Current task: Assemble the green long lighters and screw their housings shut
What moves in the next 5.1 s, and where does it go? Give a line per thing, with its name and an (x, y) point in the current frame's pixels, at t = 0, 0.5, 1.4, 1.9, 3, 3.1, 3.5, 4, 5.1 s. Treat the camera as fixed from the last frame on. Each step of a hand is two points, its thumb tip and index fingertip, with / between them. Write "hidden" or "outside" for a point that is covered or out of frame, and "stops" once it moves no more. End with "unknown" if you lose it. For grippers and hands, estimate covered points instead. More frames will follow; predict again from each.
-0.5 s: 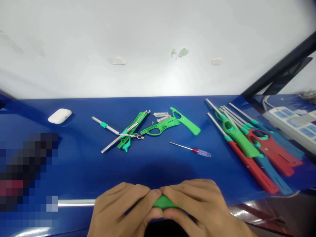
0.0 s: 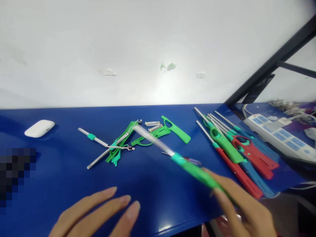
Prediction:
assembled green long lighter: (190, 169) (216, 156) stops
green lighter housing half: (152, 136) (152, 136) (161, 152) (163, 184) (161, 195) (161, 195) (159, 197) (158, 195) (163, 189)
metal barrel with teal collar and wires: (98, 140) (98, 140) (93, 141) (69, 218) (100, 224) (103, 224) (111, 208) (114, 210) (110, 204)
right hand: (215, 192)/(203, 173) (210, 162)/(208, 148) (171, 150)/(161, 151) (162, 198)/(154, 173) (157, 225)/(151, 188) (152, 217)/(144, 200) (155, 193)/(142, 198) (155, 190)/(144, 197) (172, 190)/(168, 187)

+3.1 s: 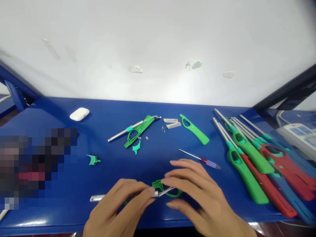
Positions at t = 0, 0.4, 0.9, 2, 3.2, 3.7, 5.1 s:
metal barrel with teal collar and wires: (128, 196) (133, 186) (135, 189) (130, 184) stops
teal plastic trigger: (136, 148) (136, 148) (136, 148) (136, 148) (136, 148) (137, 148) (167, 191)
right hand: (171, 201)/(165, 184) (174, 181)/(161, 183) (173, 179)/(162, 184) (188, 184)/(184, 181) (188, 185)/(182, 184) stops

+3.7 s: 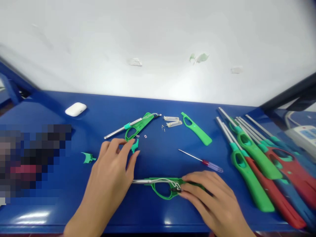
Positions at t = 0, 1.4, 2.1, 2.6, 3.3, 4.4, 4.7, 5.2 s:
teal plastic trigger: (135, 146) (165, 193) (168, 191) (168, 190) (170, 191) (170, 187) (171, 188) (172, 191)
left hand: (137, 151)/(136, 141) (145, 192)/(163, 188) (152, 191)/(165, 186) (155, 187)/(163, 187) (160, 183)/(166, 185) (156, 184)/(166, 182) (149, 184)/(167, 180) (150, 185)/(169, 184)
right hand: (187, 190)/(183, 189) (188, 190)/(183, 189) (187, 189)/(183, 188) (188, 188)/(184, 189) (187, 182)/(185, 188) (186, 185)/(184, 187) (187, 185)/(184, 186) (189, 190)/(185, 190)

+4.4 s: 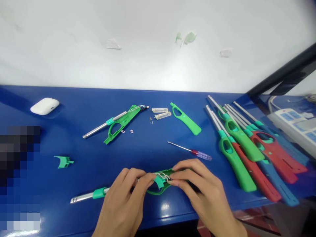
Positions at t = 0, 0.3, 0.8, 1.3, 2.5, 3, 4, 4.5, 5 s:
green lighter housing half: (165, 179) (166, 180) (167, 182) (167, 183) (167, 187) stops
teal plastic trigger: (159, 182) (160, 182) (161, 185) (162, 186) stops
clear fuel tank: (163, 115) (163, 115) (163, 115) (163, 115) (163, 115) (163, 115) (163, 115) (162, 118) (165, 124)
left hand: (143, 181)/(154, 178) (136, 182)/(155, 176) (136, 183)/(156, 179) (143, 194)/(158, 183) (139, 186)/(152, 180) (131, 194)/(149, 183) (126, 185)/(140, 179) (64, 161)/(68, 148) (104, 144)/(112, 137)
right hand: (174, 179)/(172, 182) (175, 179)/(172, 181) (177, 183)/(173, 184) (178, 188)/(173, 186) (170, 182)/(160, 182) (173, 189)/(161, 185) (191, 143)/(183, 133) (169, 116)/(167, 118) (171, 131)/(166, 126)

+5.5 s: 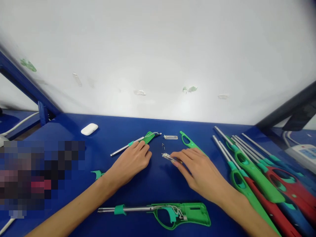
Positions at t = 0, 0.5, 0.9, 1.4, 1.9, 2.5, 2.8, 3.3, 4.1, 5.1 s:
clear fuel tank: (170, 158) (170, 160) (166, 164) (167, 164) (169, 164) (169, 165) (168, 167) (167, 170) (202, 212) (194, 223)
small metal valve lever: (150, 156) (154, 158) (157, 161) (158, 161) (160, 163) (160, 164) (160, 166) (159, 170) hidden hidden
left hand: (149, 161)/(149, 155) (156, 154)/(158, 152) (159, 154)/(158, 157) (160, 156)/(159, 160) (162, 162)/(159, 167) (162, 163)/(157, 172) (163, 167)/(158, 174) (163, 170)/(157, 177) (162, 202)/(173, 196) (164, 209)/(176, 197)
right hand: (176, 162)/(170, 158) (174, 164)/(169, 161) (170, 169)/(165, 165) (170, 168)/(167, 164) (172, 166)/(168, 162) (174, 167)/(165, 158) (172, 169)/(163, 160) (176, 172)/(163, 164) (201, 205)/(188, 198) (193, 203)/(180, 199)

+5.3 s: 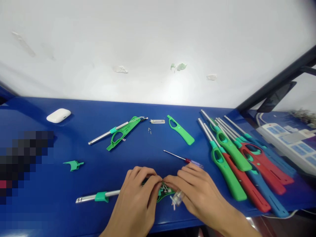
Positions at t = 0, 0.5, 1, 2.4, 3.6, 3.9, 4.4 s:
clear fuel tank: (178, 197) (179, 178) (178, 179) (175, 182) (177, 189) stops
left hand: (155, 183)/(162, 183) (153, 185)/(165, 180) (156, 184)/(164, 181) (151, 188)/(164, 184) (157, 200)/(166, 194) (158, 197)/(167, 192) (151, 200)/(161, 189)
right hand: (176, 181)/(165, 180) (181, 180)/(174, 180) (180, 181)/(174, 180) (178, 185)/(171, 184) (185, 189)/(170, 178) (187, 187)/(171, 178) (186, 197)/(176, 187)

